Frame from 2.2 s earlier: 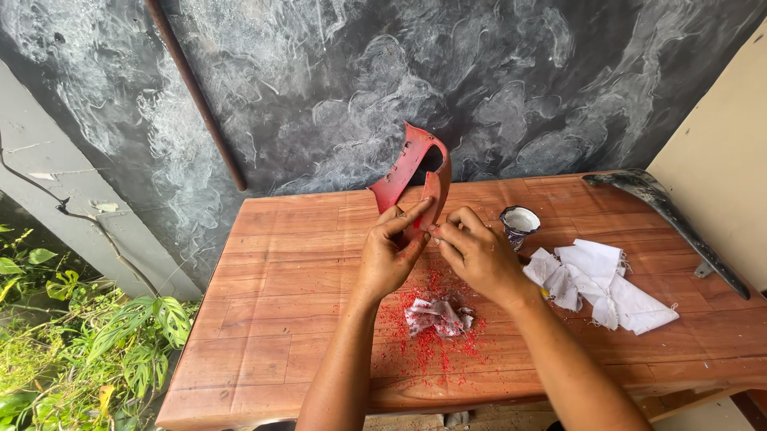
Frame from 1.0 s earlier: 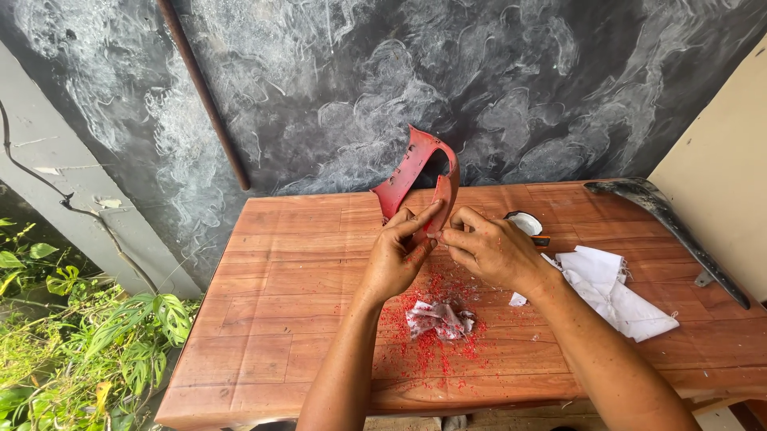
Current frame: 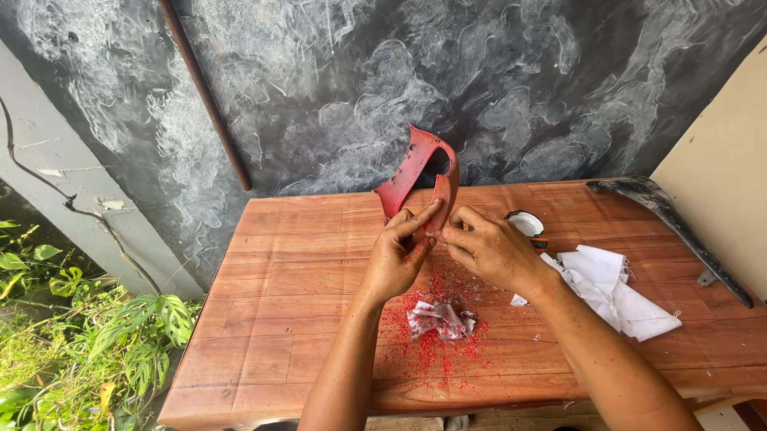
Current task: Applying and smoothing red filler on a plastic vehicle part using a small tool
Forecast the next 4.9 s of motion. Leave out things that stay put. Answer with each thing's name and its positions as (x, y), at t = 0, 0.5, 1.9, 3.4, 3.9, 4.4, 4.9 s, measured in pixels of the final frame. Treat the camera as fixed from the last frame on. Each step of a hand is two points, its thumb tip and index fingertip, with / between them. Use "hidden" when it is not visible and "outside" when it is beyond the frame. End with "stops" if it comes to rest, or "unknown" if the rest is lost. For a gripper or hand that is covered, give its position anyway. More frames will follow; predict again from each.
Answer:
small orange-handled scraper tool: (485, 239) (436, 240) (484, 242) (488, 245) (488, 244) (441, 238) hidden

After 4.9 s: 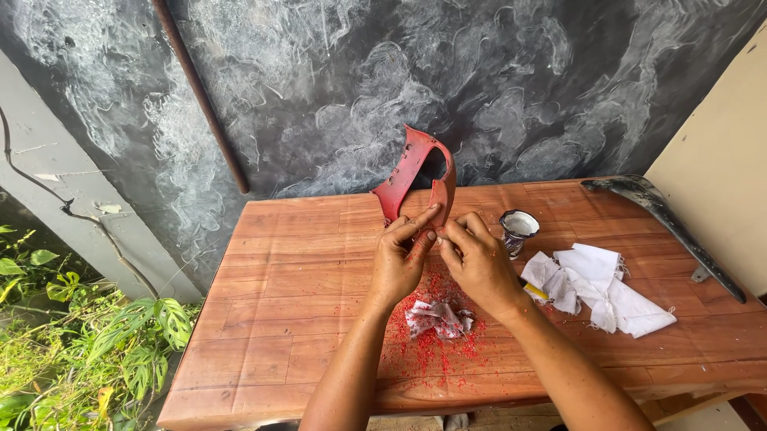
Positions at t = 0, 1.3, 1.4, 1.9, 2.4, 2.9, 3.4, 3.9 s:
red plastic vehicle fairing: (437, 186) (436, 187) (436, 185) (416, 186) (422, 196) (442, 203) (431, 199) (441, 197)
small orange-handled scraper tool: hidden hidden hidden (459, 233) (460, 248) (452, 254) (453, 242) hidden
left hand: (435, 232)/(438, 205) (433, 231)/(436, 205) (431, 230)/(434, 203) (395, 220)/(397, 230) (405, 228)/(415, 233) (410, 220)/(402, 188) (410, 214)/(413, 196) (418, 227)/(423, 201)
right hand: (445, 238)/(444, 242) (443, 238)/(443, 242) (441, 237)/(442, 240) (461, 234)/(454, 232) (452, 234)/(439, 238) (434, 242)/(427, 242) (443, 234)/(434, 234) (439, 250)/(431, 235)

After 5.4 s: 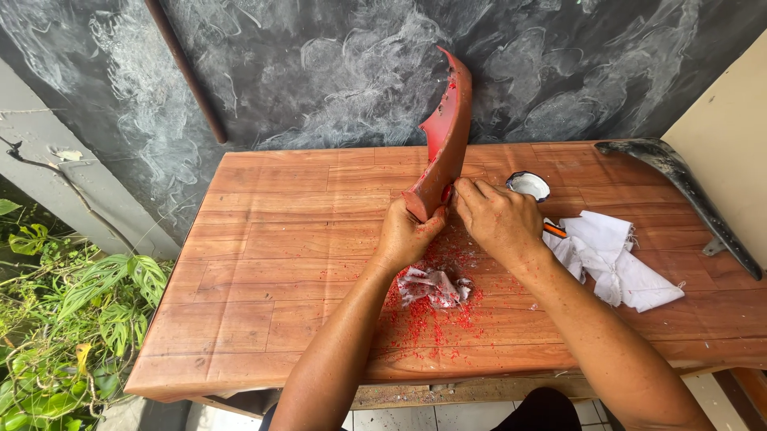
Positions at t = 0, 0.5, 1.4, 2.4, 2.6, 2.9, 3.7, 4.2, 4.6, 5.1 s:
small orange-handled scraper tool: (501, 211) (504, 227) (514, 226) (517, 228) (515, 231) (513, 233) (510, 238) (493, 224) (479, 213) (463, 200)
right hand: (459, 195)/(467, 198) (463, 193)/(466, 200) (466, 203)/(471, 204) (469, 205)/(473, 201) (468, 205)/(472, 204) (469, 206)/(471, 213) (466, 206)/(469, 208) (465, 204)/(464, 213) (469, 207)/(470, 212) (474, 199)/(462, 199)

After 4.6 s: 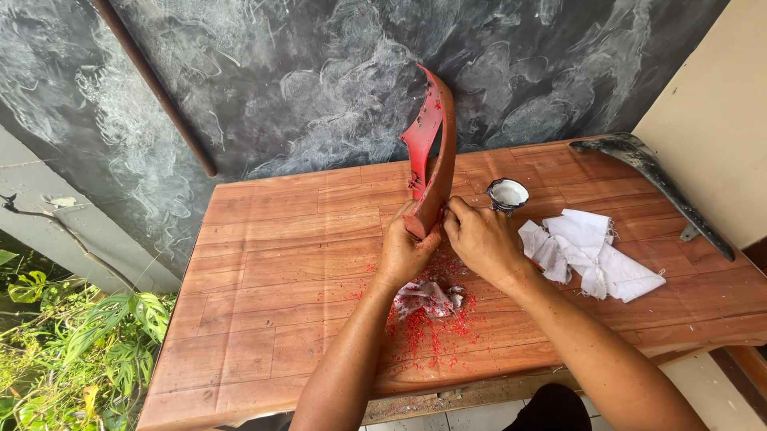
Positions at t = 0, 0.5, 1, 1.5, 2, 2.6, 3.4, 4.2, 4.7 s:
small orange-handled scraper tool: (462, 219) (445, 208) (444, 212) (440, 213) (442, 212) (441, 210) (439, 212) (479, 249) (441, 214)
left hand: (435, 229)/(429, 233) (433, 227)/(424, 233) (434, 227)/(428, 234) (431, 228)/(429, 225) (432, 227)/(428, 224) (430, 228)/(428, 224) (429, 228)/(430, 220) (431, 223)/(434, 209) (429, 230)/(430, 222)
right hand: (451, 214)/(453, 219) (455, 206)/(445, 207) (449, 213)/(448, 223) (447, 213)/(443, 223) (446, 212)/(445, 223) (447, 210)/(444, 217) (446, 211)/(441, 218) (441, 219)/(432, 224) (446, 215)/(443, 229)

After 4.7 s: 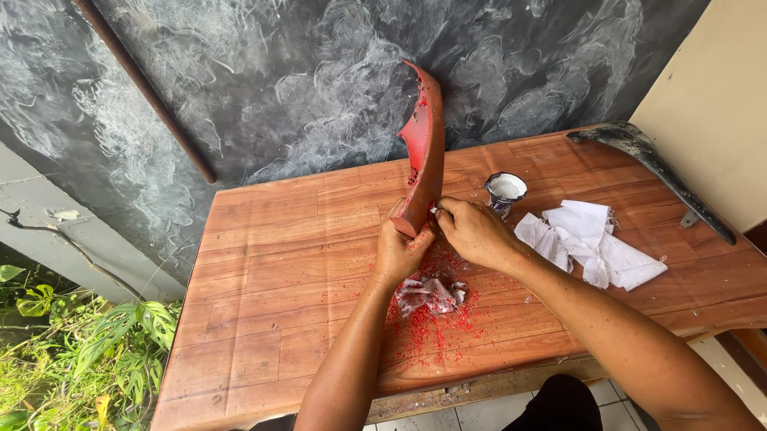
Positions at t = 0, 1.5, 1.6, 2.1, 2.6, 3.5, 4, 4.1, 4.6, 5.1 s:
red plastic vehicle fairing: (427, 153) (422, 154) (423, 153) (422, 154) (421, 154) (434, 169) (415, 129) (414, 128) (413, 130) (388, 129)
small orange-handled scraper tool: (436, 211) (433, 215) (433, 212) (430, 216) (430, 212) (417, 229) (457, 242) (458, 241) (421, 213) (419, 214)
left hand: (426, 227)/(426, 218) (418, 234)/(418, 232) (411, 233)/(410, 235) (425, 226)/(419, 241) (416, 233)/(414, 242) (408, 220)/(414, 199) (414, 231)/(408, 199) (412, 233)/(406, 202) (373, 244)/(366, 239) (391, 238)/(379, 205)
right hand: (441, 211)/(439, 225) (439, 215)/(435, 209) (444, 211)/(437, 211) (436, 213)/(431, 222) (435, 207)/(433, 211) (421, 231)/(417, 236) (420, 212)/(424, 183) (420, 215)/(421, 188) (407, 217)/(405, 195) (417, 219)/(409, 197)

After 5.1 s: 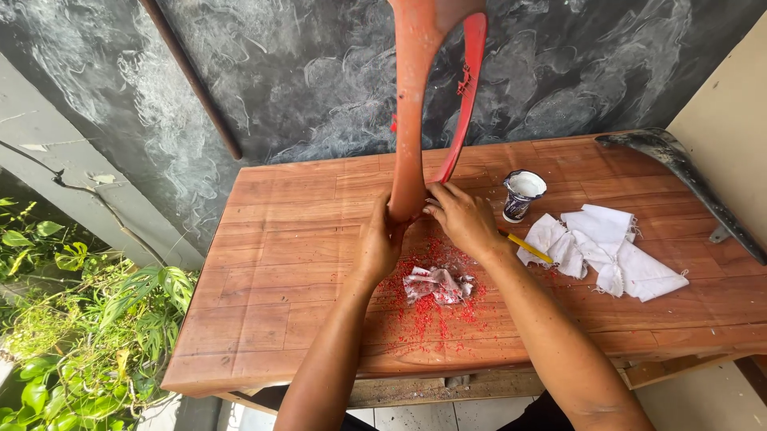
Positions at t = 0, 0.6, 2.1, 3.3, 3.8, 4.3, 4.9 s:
red plastic vehicle fairing: (411, 114) (354, 146) (364, 156) (366, 154) (359, 150) (366, 151) (367, 147)
small orange-handled scraper tool: (434, 201) (472, 231) (428, 217) (427, 218) (469, 235) (475, 237) (477, 231)
left hand: (404, 222)/(395, 188) (414, 228)/(414, 219) (419, 229)/(420, 223) (415, 231)/(418, 226) (417, 229)/(419, 224) stops
right hand: (432, 206)/(425, 183) (439, 221)/(433, 217) (432, 220)/(428, 225) (429, 220)/(428, 227) (427, 219)/(429, 220) (433, 218)/(433, 217) (434, 221)/(435, 221)

